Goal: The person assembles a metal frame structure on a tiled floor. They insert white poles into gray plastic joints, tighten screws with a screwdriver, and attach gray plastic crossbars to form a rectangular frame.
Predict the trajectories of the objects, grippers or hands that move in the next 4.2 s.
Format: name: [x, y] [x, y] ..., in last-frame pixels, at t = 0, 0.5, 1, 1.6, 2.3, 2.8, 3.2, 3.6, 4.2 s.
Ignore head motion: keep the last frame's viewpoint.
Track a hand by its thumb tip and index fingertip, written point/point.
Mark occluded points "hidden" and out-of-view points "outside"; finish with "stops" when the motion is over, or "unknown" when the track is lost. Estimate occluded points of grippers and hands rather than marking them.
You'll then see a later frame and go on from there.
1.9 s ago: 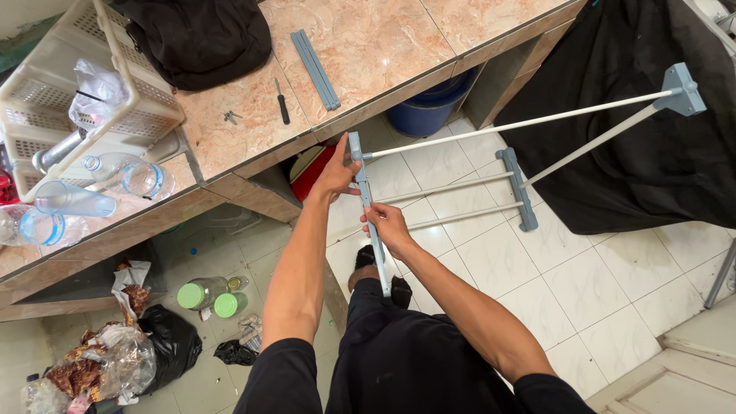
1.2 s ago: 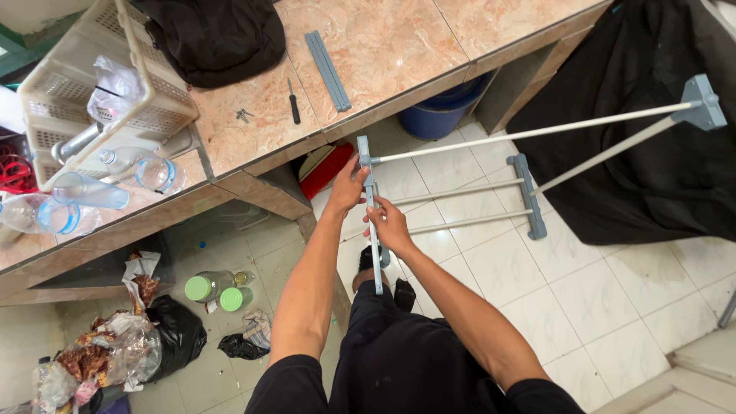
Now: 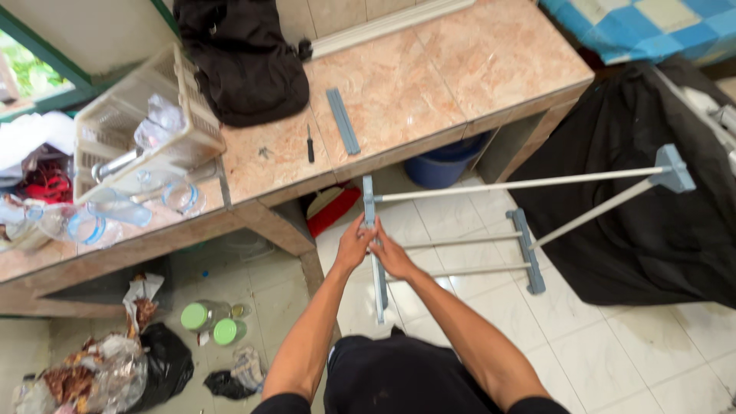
gray plastic crossbar: [346, 121] [346, 121] [346, 121] [341, 112] [339, 106] [309, 93] [323, 88] [394, 147] [485, 196]
left hand: [375, 231]/[365, 214] [369, 228]/[361, 210] [345, 190]/[346, 193] [345, 137]/[339, 139] [340, 133]/[337, 131] [321, 120]/[324, 116] [335, 115]/[336, 118] [409, 177]/[395, 175] [489, 206]/[478, 186]
right hand: [370, 244]/[378, 215] [364, 241]/[374, 215] [347, 185]/[349, 172] [339, 162]/[343, 156] [338, 158]/[344, 146] [322, 134]/[328, 121] [334, 134]/[341, 126] [408, 202]/[404, 202] [493, 246]/[501, 230]

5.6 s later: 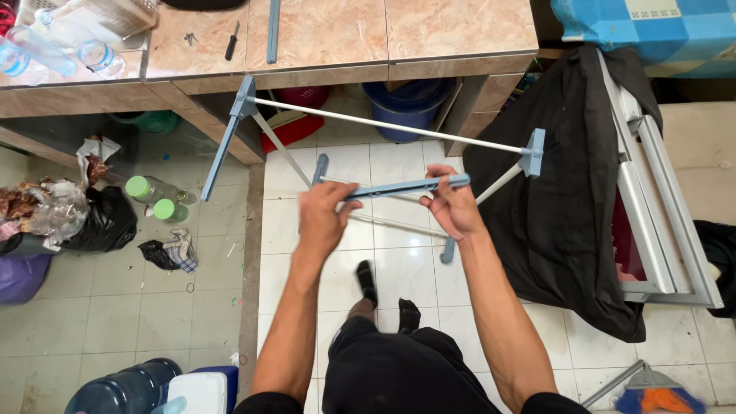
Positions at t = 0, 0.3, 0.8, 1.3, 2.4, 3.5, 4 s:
gray plastic crossbar: [403, 187] [395, 196] [323, 232] [222, 232] [187, 87] [193, 50] [195, 58]
left hand: [362, 202]/[358, 186] [347, 202]/[342, 190] [259, 221]/[263, 237] [168, 244]/[167, 233] [153, 82]/[157, 81] [187, 48]/[193, 45] [193, 49]/[198, 47]
right hand: [446, 177]/[434, 169] [452, 193]/[440, 186] [385, 217]/[376, 225] [254, 223]/[257, 218] [188, 77]/[194, 79] [188, 34]/[191, 40] [193, 41]/[194, 47]

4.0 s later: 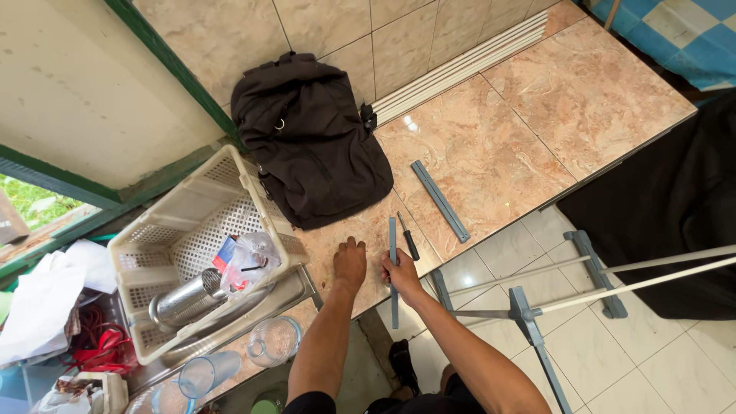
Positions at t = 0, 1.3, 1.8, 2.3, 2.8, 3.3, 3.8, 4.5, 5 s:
gray plastic crossbar: [393, 273] [537, 344] outside outside outside outside outside outside outside
left hand: [358, 256]/[359, 250] [485, 339]/[496, 338] outside/[676, 406] [716, 383]/[722, 393] outside outside outside outside outside
right hand: [382, 256]/[382, 261] [558, 324]/[532, 320] [705, 403]/[670, 385] outside outside outside outside outside outside

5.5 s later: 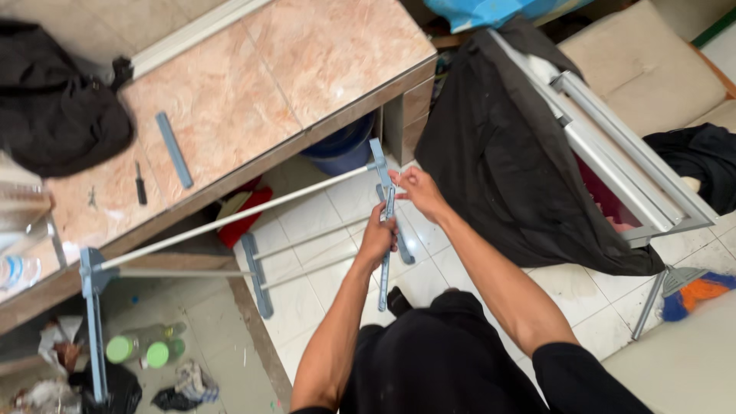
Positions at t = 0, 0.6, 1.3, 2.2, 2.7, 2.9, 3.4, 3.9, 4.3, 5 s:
left hand: [394, 214]/[392, 201] [375, 214]/[373, 199] [386, 204]/[373, 185] [385, 198]/[373, 183] [385, 198]/[373, 184] [385, 198]/[373, 185] [387, 199]/[373, 184] [388, 202]/[373, 186] stops
right hand: [397, 175]/[401, 182] [402, 179]/[401, 180] [395, 185]/[390, 182] [391, 182]/[388, 180] [390, 184]/[386, 182] [390, 183]/[386, 182] [389, 181]/[387, 185] [388, 182]/[388, 181] stops

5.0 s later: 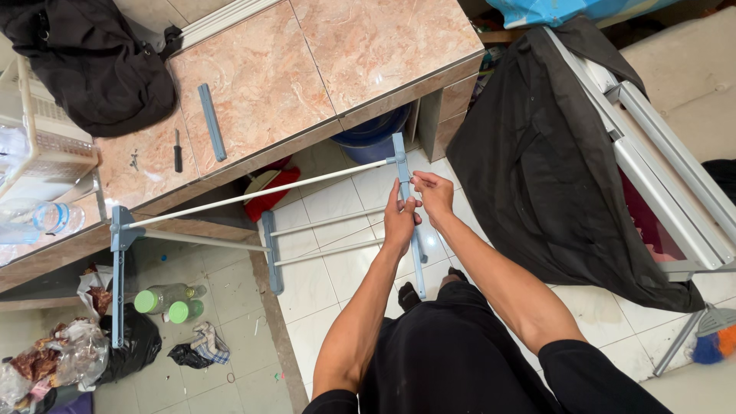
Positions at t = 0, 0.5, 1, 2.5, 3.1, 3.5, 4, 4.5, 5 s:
left hand: [413, 200]/[398, 180] [412, 199]/[397, 180] [414, 201]/[398, 182] [415, 206]/[396, 182] [416, 204]/[397, 182] [408, 202]/[409, 197] [407, 201]/[409, 197] [410, 194]/[416, 189] [417, 201]/[419, 210]

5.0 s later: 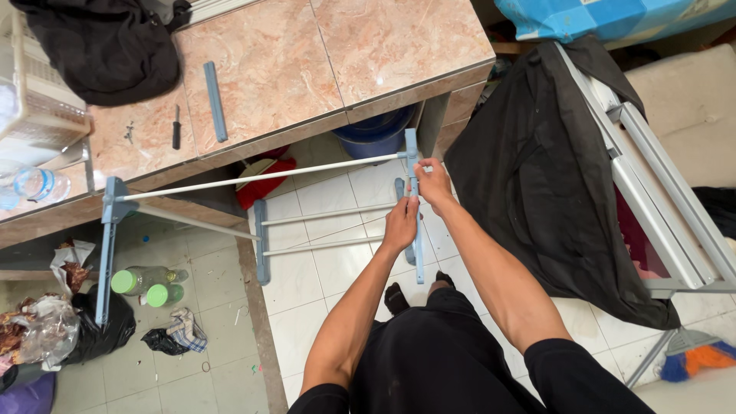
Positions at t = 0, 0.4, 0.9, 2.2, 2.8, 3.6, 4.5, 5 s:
white pole rack frame with gray joints: [265, 177] [286, 172] [290, 174] [309, 171] [306, 174] [281, 206] [286, 323] [278, 386]
gray plastic crossbar: [106, 273] [126, 273] [133, 274] [140, 272] [174, 304] [213, 340] outside outside
gray plastic crossbar: [417, 230] [455, 220] [461, 222] [473, 217] [457, 227] [441, 215] [458, 285] hidden
left hand: [414, 199]/[415, 208] [367, 198]/[357, 185] [354, 192]/[338, 158] [257, 196]/[243, 172] [166, 209]/[160, 190] [196, 278]/[183, 255] [228, 389]/[237, 374] outside/[287, 401]
right hand: [415, 166]/[417, 165] [445, 156]/[443, 155] [449, 163]/[450, 159] [280, 184]/[279, 168] [233, 192]/[232, 175] [174, 316]/[184, 295] [259, 407]/[252, 390] outside/[316, 407]

